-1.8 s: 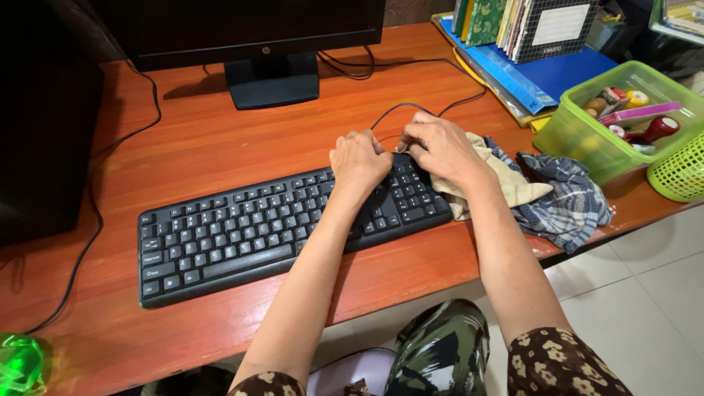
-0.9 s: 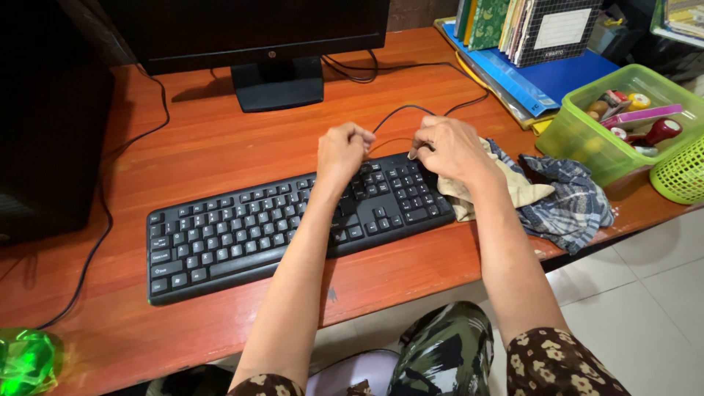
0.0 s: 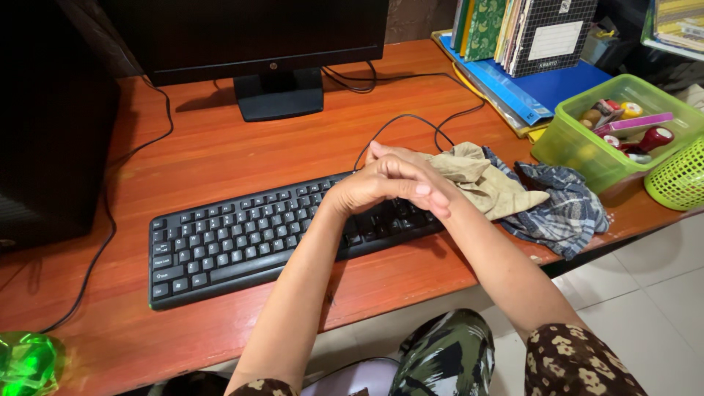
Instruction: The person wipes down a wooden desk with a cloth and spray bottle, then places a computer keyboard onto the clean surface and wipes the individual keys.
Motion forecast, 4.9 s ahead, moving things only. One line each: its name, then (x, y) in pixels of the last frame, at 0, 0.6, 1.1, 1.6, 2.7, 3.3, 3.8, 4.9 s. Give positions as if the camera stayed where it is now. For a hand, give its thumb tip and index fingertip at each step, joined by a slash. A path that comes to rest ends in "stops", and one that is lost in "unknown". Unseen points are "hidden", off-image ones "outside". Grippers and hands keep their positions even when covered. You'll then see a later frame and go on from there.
left hand: (425, 192)/(439, 200) (406, 184)/(405, 174) (364, 173)/(361, 163) (380, 207)/(362, 162) (395, 249)/(391, 176) (408, 256)/(415, 179) (411, 243)/(411, 170) (408, 242)/(401, 167)
right hand: (379, 146)/(376, 167) (389, 141)/(366, 139) (419, 165)/(413, 153) (417, 171)/(390, 160) (453, 175)/(439, 168) (488, 194)/(463, 187) (495, 221)/(471, 217) (547, 138)/(541, 133)

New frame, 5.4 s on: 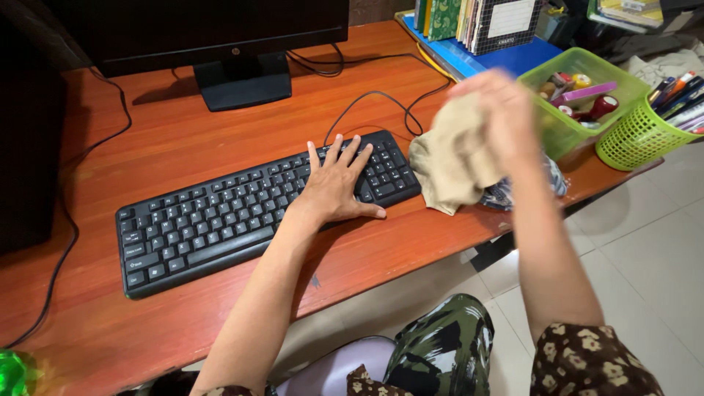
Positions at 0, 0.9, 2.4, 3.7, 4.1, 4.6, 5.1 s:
beige cloth: (455, 154) (448, 173) (451, 186) (438, 194) (432, 199) (423, 196) (428, 200)
left hand: (382, 221)/(367, 146) (385, 220)/(359, 141) (367, 224)/(343, 132) (321, 232)/(298, 149) (320, 235)/(297, 151) stops
right hand: (487, 105)/(463, 96) (420, 142)/(419, 132) (392, 201)/(380, 190) (348, 187)/(350, 185) (358, 218)/(342, 201) (334, 160)/(323, 148) (349, 222)/(334, 200)

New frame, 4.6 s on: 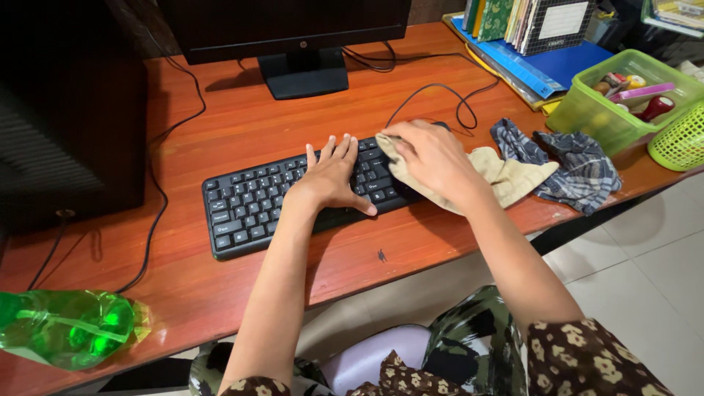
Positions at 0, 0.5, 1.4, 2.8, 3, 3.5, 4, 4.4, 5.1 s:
beige cloth: (484, 178) (485, 183) (495, 181) (441, 204) (434, 208) (415, 220) (424, 221) (386, 214) (365, 227)
left hand: (369, 219)/(351, 137) (370, 219)/(350, 139) (371, 222)/(351, 141) (209, 158)/(207, 157) (206, 168)/(204, 168) (204, 174)/(210, 173) (207, 175)/(211, 178) stops
right hand: (399, 144)/(388, 133) (407, 203)/(393, 183) (436, 211)/(415, 196) (320, 193)/(315, 172) (323, 215)/(311, 200) (308, 229)/(287, 227) (300, 213)/(291, 202) (217, 187)/(219, 184) (232, 252)/(197, 269)

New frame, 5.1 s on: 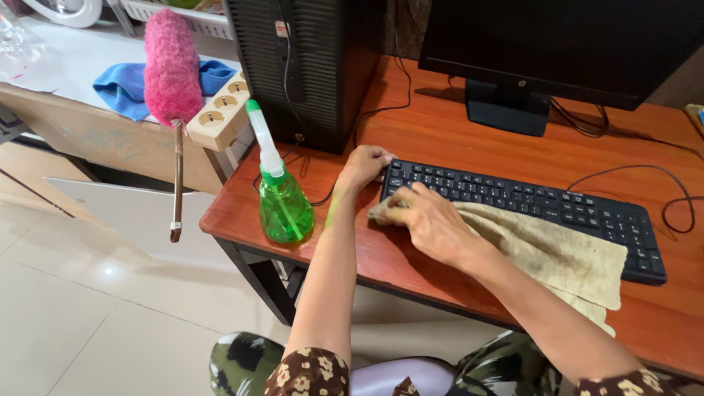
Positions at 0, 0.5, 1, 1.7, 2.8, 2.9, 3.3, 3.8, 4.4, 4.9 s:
beige cloth: (541, 256) (552, 253) (552, 253) (545, 257) (567, 258) (575, 258) (587, 263) outside (656, 281) (687, 182)
left hand: (391, 155)/(395, 161) (392, 156)/(394, 159) (391, 156)/(395, 160) (391, 158)/(395, 161) (403, 159)/(400, 160) (404, 158)/(402, 158) (413, 157)/(410, 144) (459, 177)/(437, 146) (501, 261)/(518, 181) (511, 254)/(532, 179)
right hand: (410, 219)/(380, 218) (421, 166)/(404, 163) (423, 170)/(408, 164) (427, 215)/(401, 204) (468, 249)/(445, 240) (483, 253)/(466, 244) (549, 266)/(536, 258) outside (668, 229)/(659, 210) (547, 266)/(555, 221)

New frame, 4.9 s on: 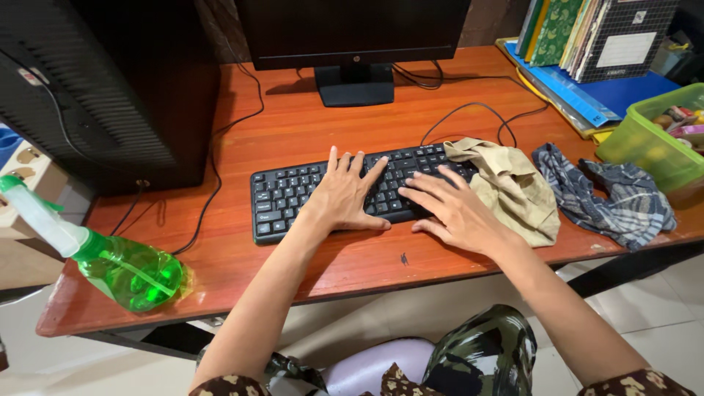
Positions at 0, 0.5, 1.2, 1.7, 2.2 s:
black computer keyboard: (380, 191) (381, 186) (357, 145) (345, 131) (357, 135)
left hand: (388, 228)/(381, 154) (391, 221)/(384, 155) (334, 170)/(331, 140) (266, 137)/(251, 114) (265, 137)/(258, 126)
right hand: (414, 229)/(404, 188) (414, 212)/(407, 194) (413, 136)/(402, 127) (397, 111)/(393, 110) (472, 97)/(472, 83)

